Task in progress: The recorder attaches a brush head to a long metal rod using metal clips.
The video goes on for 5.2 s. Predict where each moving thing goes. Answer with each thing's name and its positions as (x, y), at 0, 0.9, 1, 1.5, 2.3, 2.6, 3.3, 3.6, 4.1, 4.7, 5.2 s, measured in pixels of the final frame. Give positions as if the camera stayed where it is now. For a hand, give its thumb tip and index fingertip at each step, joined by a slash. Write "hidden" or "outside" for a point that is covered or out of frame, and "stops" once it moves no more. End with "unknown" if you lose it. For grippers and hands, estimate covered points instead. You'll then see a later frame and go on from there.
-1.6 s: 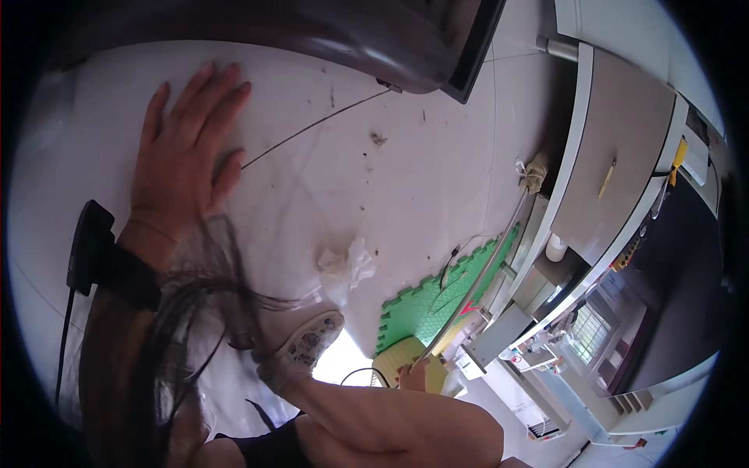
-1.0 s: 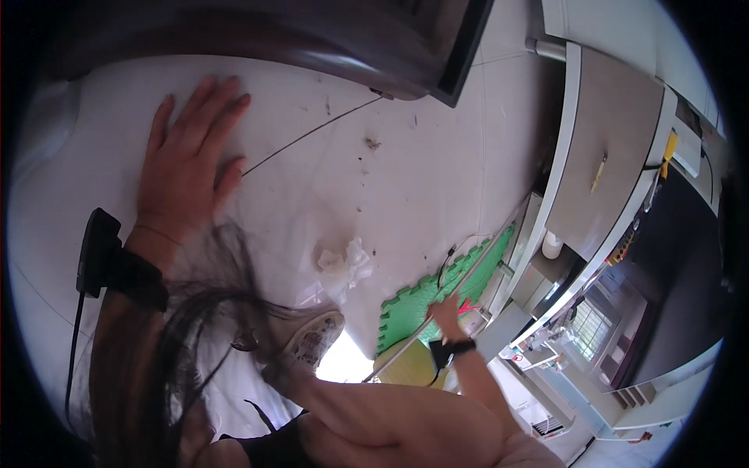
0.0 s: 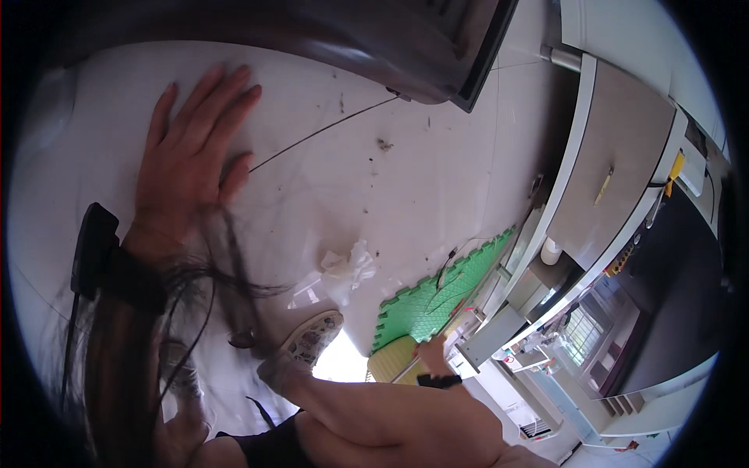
long metal rod: (461, 309) (450, 308) (451, 308) (465, 291) (466, 269) (463, 281) (482, 273) (471, 272) (452, 264) (462, 273) (466, 279)
yellowish fibre brush head: hidden hidden hidden hidden hidden hidden (544, 157) (522, 163) (509, 158) (522, 176) (533, 177)
left hand: (223, 156)/(237, 95) (214, 152)/(234, 88) (221, 149)/(242, 87) (224, 140)/(235, 79) stops
right hand: (415, 339)/(424, 332) (425, 322)/(434, 313) (435, 319)/(444, 310) (484, 261)/(486, 262) (497, 224)/(496, 227) (482, 248)/(486, 244) (427, 343)/(434, 337) (398, 372)/(403, 369) (383, 355)/(387, 367) (377, 360)/(384, 370) (392, 347)/(396, 363)

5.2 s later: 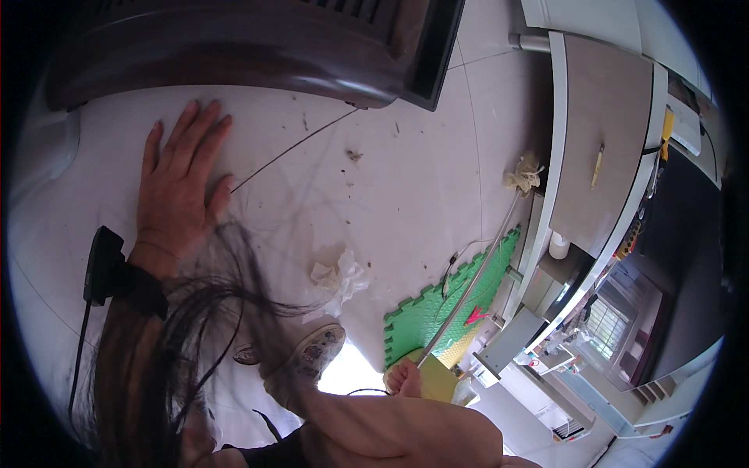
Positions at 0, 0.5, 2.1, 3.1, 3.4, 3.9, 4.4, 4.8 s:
long metal rod: (470, 285) (476, 293) (486, 291) (485, 283) (450, 223) (482, 230) (482, 229) (481, 282)
yellowish fibre brush head: (525, 173) (528, 191) hidden hidden hidden hidden (541, 75) (546, 105)
left hand: (209, 178)/(213, 120) (226, 174)/(232, 120) (227, 167)/(236, 111) (216, 179)/(221, 126) unknown
right hand: (402, 360)/(407, 376) (432, 352)/(425, 362) (468, 300)/(476, 297) (471, 267)/(473, 270) (493, 173)/(492, 180) (483, 225)/(486, 228) (405, 326)/(411, 323) (399, 342)/(405, 341)

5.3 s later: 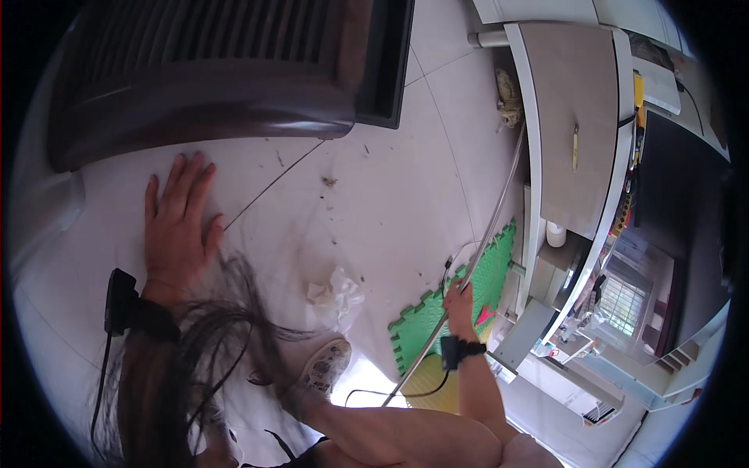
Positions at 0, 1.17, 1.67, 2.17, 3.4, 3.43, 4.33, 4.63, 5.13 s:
long metal rod: (473, 267) (413, 288) stops
yellowish fibre brush head: (507, 98) (507, 98) (425, 172) (442, 156) (431, 143) (433, 143) (382, 256) stops
right hand: (454, 286)/(458, 284) (397, 332)/(400, 337) (449, 156)/(446, 153) (464, 122)/(456, 125) (433, 167)/(455, 136) (431, 169)/(453, 138) (420, 128)/(409, 104) (486, 154)/(494, 143) (410, 109)/(420, 105)

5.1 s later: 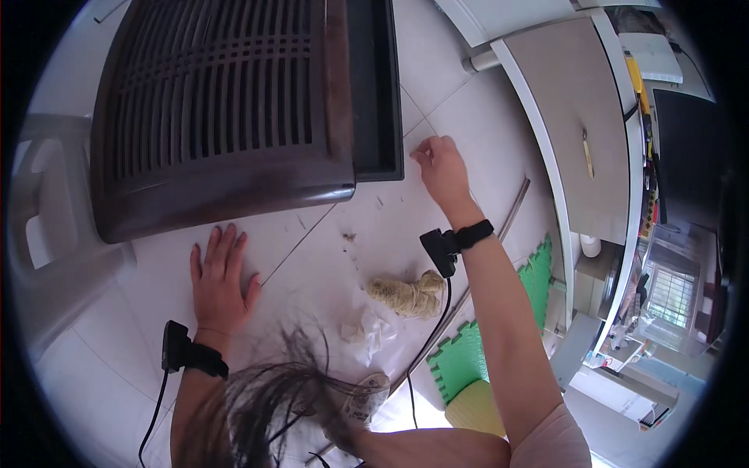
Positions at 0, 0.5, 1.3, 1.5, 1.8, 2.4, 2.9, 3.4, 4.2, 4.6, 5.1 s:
right hand: (417, 154)/(426, 148) (449, 180)/(447, 177) (418, 311)/(430, 301) (424, 309)/(431, 301) (428, 302)/(434, 293) outside/(369, 457) outside outside (649, 445)/(631, 448) (686, 338)/(666, 339) (699, 260)/(683, 260)

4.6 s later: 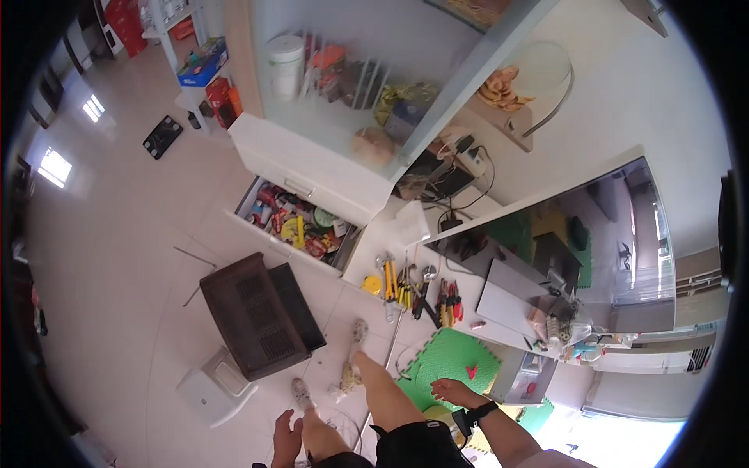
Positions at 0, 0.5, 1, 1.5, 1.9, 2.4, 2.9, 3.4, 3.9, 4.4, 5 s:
left hand: (300, 423)/(290, 413) (334, 409)/(327, 399) (350, 381)/(343, 371) (332, 370)/(324, 363) (338, 360)/(331, 352) (339, 344)/(332, 337) (341, 340)/(335, 330) (363, 302)/(358, 291) (420, 242)/(418, 222) (421, 252)/(426, 233) (420, 250)/(424, 231)
right hand: (433, 389)/(431, 387) (446, 349)/(443, 348) (449, 370)/(450, 367) (375, 396)/(381, 372) unknown

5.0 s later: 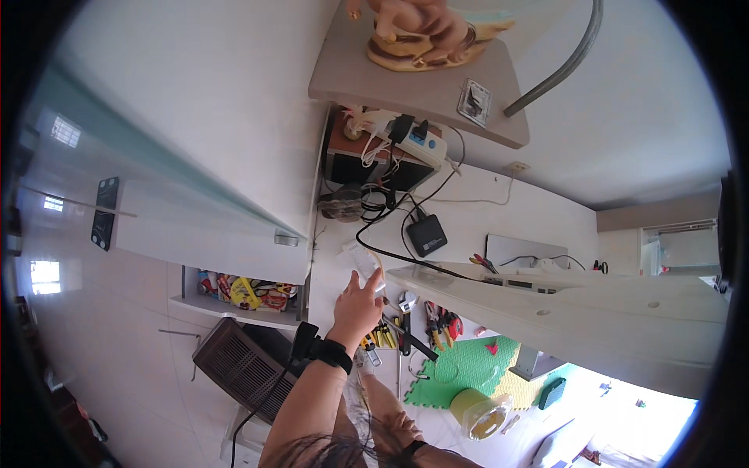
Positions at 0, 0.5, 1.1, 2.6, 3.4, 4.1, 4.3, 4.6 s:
left hand: (378, 300)/(378, 271) (379, 305)/(372, 276) (382, 301)/(372, 272) (383, 199)/(369, 183) (378, 183)/(363, 159) (343, 301)/(336, 276) (329, 341)/(321, 318) (320, 348)/(313, 328)

